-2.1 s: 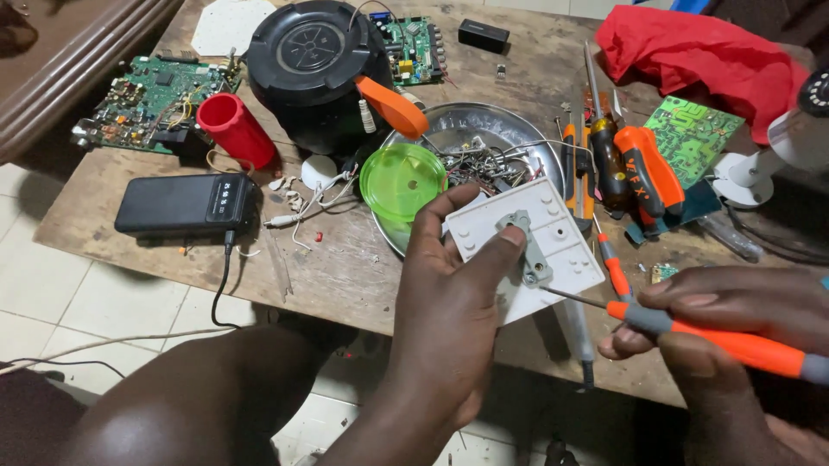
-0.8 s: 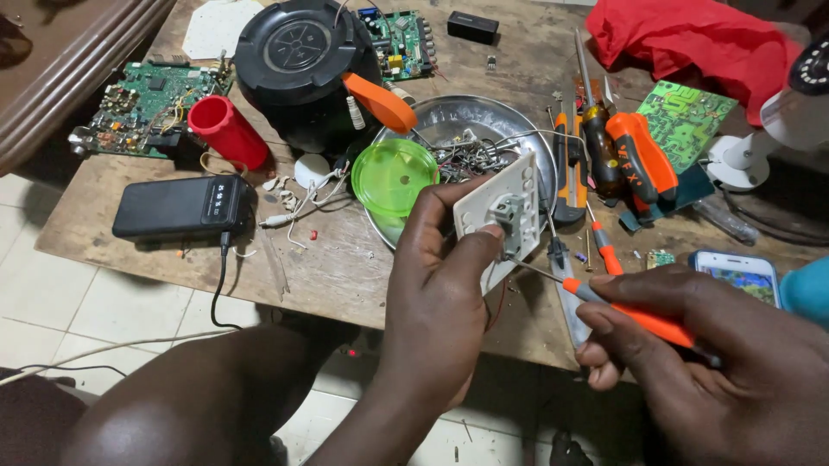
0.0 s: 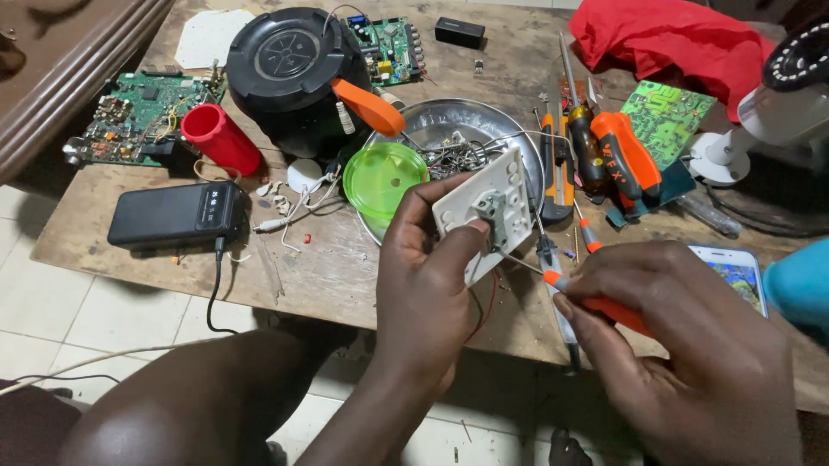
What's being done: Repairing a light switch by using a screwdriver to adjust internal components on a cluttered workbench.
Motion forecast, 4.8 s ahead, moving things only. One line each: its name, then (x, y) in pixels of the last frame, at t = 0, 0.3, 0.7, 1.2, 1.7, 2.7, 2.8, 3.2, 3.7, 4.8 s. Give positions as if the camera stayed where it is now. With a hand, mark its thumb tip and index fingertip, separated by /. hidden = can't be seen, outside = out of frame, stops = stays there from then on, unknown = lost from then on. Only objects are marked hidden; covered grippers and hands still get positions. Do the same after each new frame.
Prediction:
white square light switch plate: (484, 215) (484, 216) (495, 242) (498, 337) (476, 360) (462, 334) (461, 333) (454, 328) (475, 335) (473, 296)
orange and gray precision screwdriver: (604, 306) (603, 305) (605, 294) (695, 252) (558, 276) (550, 271) (549, 271) (556, 266) (617, 268) (553, 303)
gray switch terminal block: (492, 216) (492, 218) (501, 246) (486, 330) (479, 349) (462, 330) (461, 329) (454, 325) (475, 334) (477, 294)
left hand: (479, 224)/(473, 185) (479, 225)/(469, 185) (492, 242)/(488, 207) (481, 289)/(517, 271) (474, 311)/(506, 289) (454, 291)/(469, 303) (452, 291)/(465, 302) (447, 289)/(466, 263) (451, 308)/(486, 275) (464, 299)/(454, 260)
right hand: (562, 299)/(570, 294) (561, 305)/(578, 291) (565, 298)/(608, 268) (676, 228)/(664, 256) (528, 303)/(564, 278) (521, 293)/(554, 280) (520, 293)/(555, 282) (516, 293)/(557, 282) (601, 245)/(587, 275) (527, 298)/(535, 296)

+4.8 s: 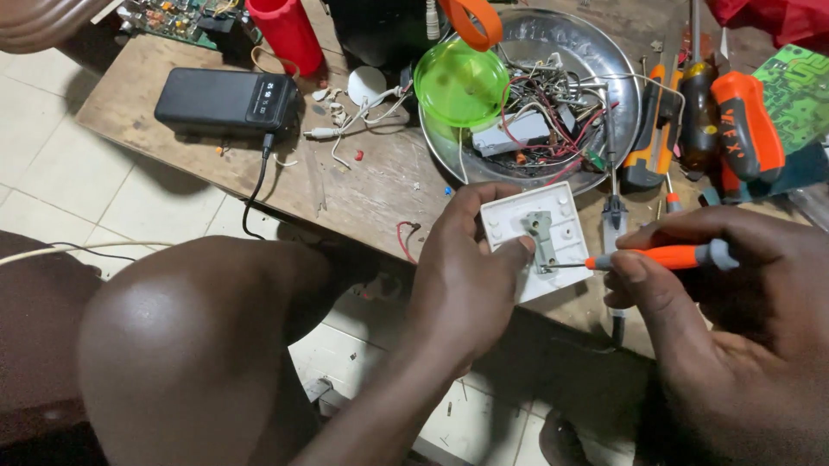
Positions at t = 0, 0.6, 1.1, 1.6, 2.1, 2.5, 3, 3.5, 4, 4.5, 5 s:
orange and gray precision screwdriver: (648, 259) (661, 260) (649, 267) (662, 266) (643, 267) (651, 262) (668, 255) (652, 267) (663, 254) (642, 257) (637, 260)
left hand: (525, 243)/(522, 200) (527, 236)/(524, 195) (526, 241)/(522, 193) (525, 239)/(518, 193) (522, 236)/(515, 189) (526, 237)/(519, 190) (529, 233)/(519, 193) (521, 235)/(512, 190) stops
right hand: (617, 248)/(624, 249) (631, 244)/(662, 244) (612, 260)/(616, 259) (630, 252)/(637, 254) (614, 261)/(617, 247) (621, 251)/(622, 250) (633, 238)/(654, 248) (619, 260)/(632, 251) (633, 233)/(677, 233) (620, 266)/(652, 226) (615, 268)/(637, 231)

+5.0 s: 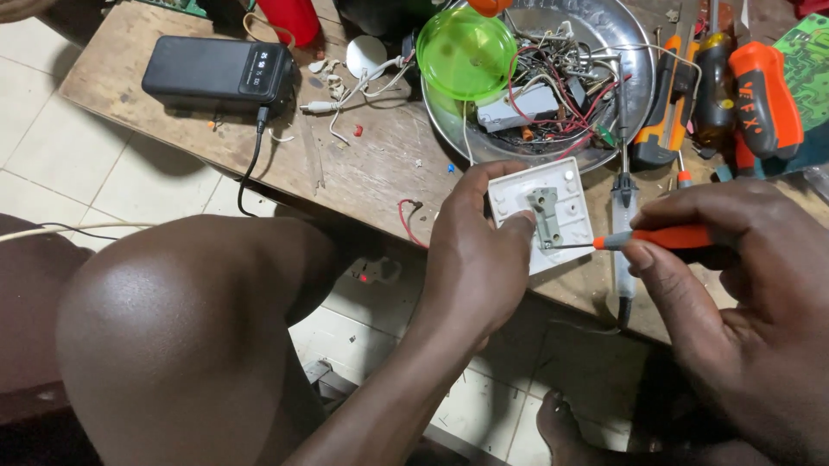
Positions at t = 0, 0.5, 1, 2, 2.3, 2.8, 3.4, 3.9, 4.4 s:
orange and gray precision screwdriver: (654, 239) (654, 238) (649, 252) (629, 257) (610, 266) (621, 262) (626, 258) stops
left hand: (524, 214)/(529, 173) (522, 215)/(527, 173) (520, 217)/(526, 176) (532, 215)/(524, 193) stops
right hand: (630, 247)/(654, 208) (635, 244)/(661, 199) (611, 255)/(641, 236) (579, 264)/(625, 238) (601, 282)/(587, 262) (585, 281)/(602, 251) (589, 260)/(615, 252) (594, 264)/(611, 254) (608, 278)/(612, 256)

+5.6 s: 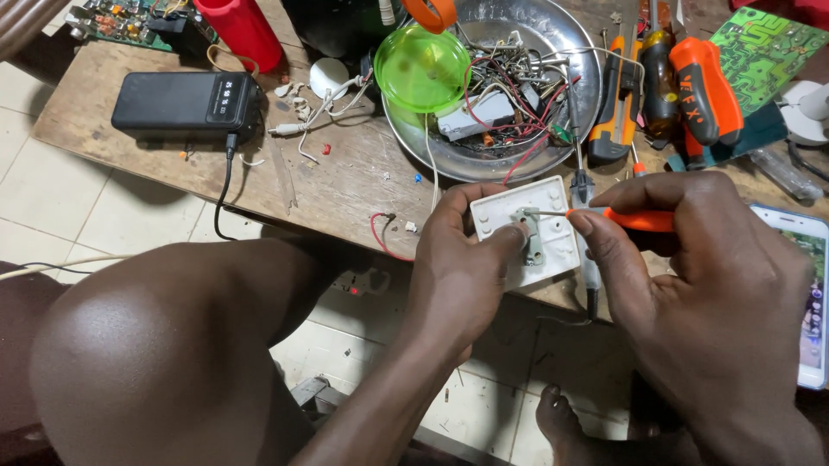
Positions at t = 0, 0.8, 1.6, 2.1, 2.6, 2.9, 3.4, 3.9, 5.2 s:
orange and gray precision screwdriver: (619, 219) (604, 235) (602, 228) (605, 221) (609, 220) (606, 224) (606, 222) (613, 219) (608, 227)
left hand: (519, 229)/(507, 192) (501, 232)/(506, 197) (500, 232)/(508, 200) (501, 233)/(507, 200) (499, 233)/(507, 202) (497, 236)/(507, 201) (499, 233)/(505, 200) (499, 232)/(508, 202) (526, 230)/(510, 202)
right hand: (579, 218)/(623, 206) (563, 231)/(595, 235) (589, 241)/(583, 219) (558, 234)/(590, 210) (554, 227)/(606, 201) (590, 241)/(585, 213) (546, 239)/(592, 197) (572, 223)/(618, 199) (573, 232)/(599, 224)

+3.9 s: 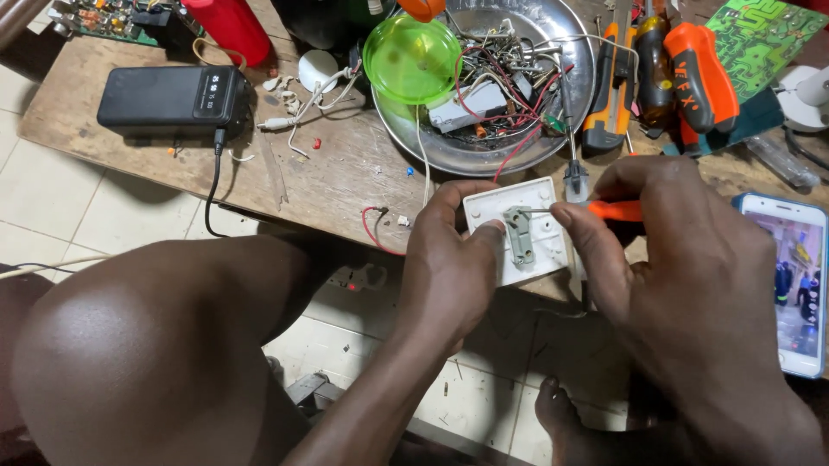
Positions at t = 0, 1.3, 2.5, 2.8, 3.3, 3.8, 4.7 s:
orange and gray precision screwdriver: (606, 210) (601, 218) (636, 223) (586, 221) (574, 250) (582, 249) (626, 237)
gray switch terminal block: (519, 237) (521, 235) (518, 229) (523, 232) (527, 226) (529, 222) (567, 204)
left hand: (492, 225)/(501, 195) (519, 222)/(503, 195) (512, 214)/(492, 186) (515, 213)/(497, 188) (496, 194)/(501, 196) stops
right hand: (565, 214)/(611, 189) (566, 224)/(591, 215) (603, 215)/(637, 155) (567, 224)/(558, 211) (526, 246)/(549, 241) (531, 247)/(553, 231) (564, 226)/(587, 227)

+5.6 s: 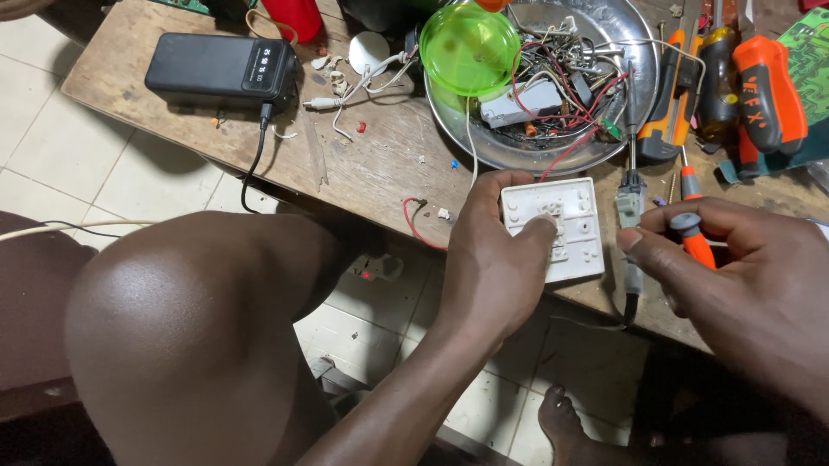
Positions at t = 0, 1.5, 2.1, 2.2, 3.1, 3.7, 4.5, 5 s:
white square light switch plate: (552, 232) (567, 240) stops
orange and gray precision screwdriver: (698, 251) (691, 249) (689, 250) (687, 250) (688, 274) (684, 273) (693, 257) (690, 245)
gray switch terminal block: (628, 214) (617, 219) (619, 229) (618, 229) (615, 227) (614, 228) (610, 222) (601, 219)
left hand: (540, 222)/(536, 186) (563, 216)/(590, 187) (571, 211)/(594, 190) (573, 210)/(594, 191) (576, 202)/(591, 204) (584, 201)/(593, 218) (578, 198)/(584, 213) (572, 199)/(581, 207)
right hand: (627, 233)/(634, 243) (627, 234)/(619, 236) (639, 232)/(620, 243) (642, 227)/(619, 236) (641, 226)/(607, 252) (639, 223)/(613, 252) (637, 240)/(608, 223) (639, 217)/(619, 222)

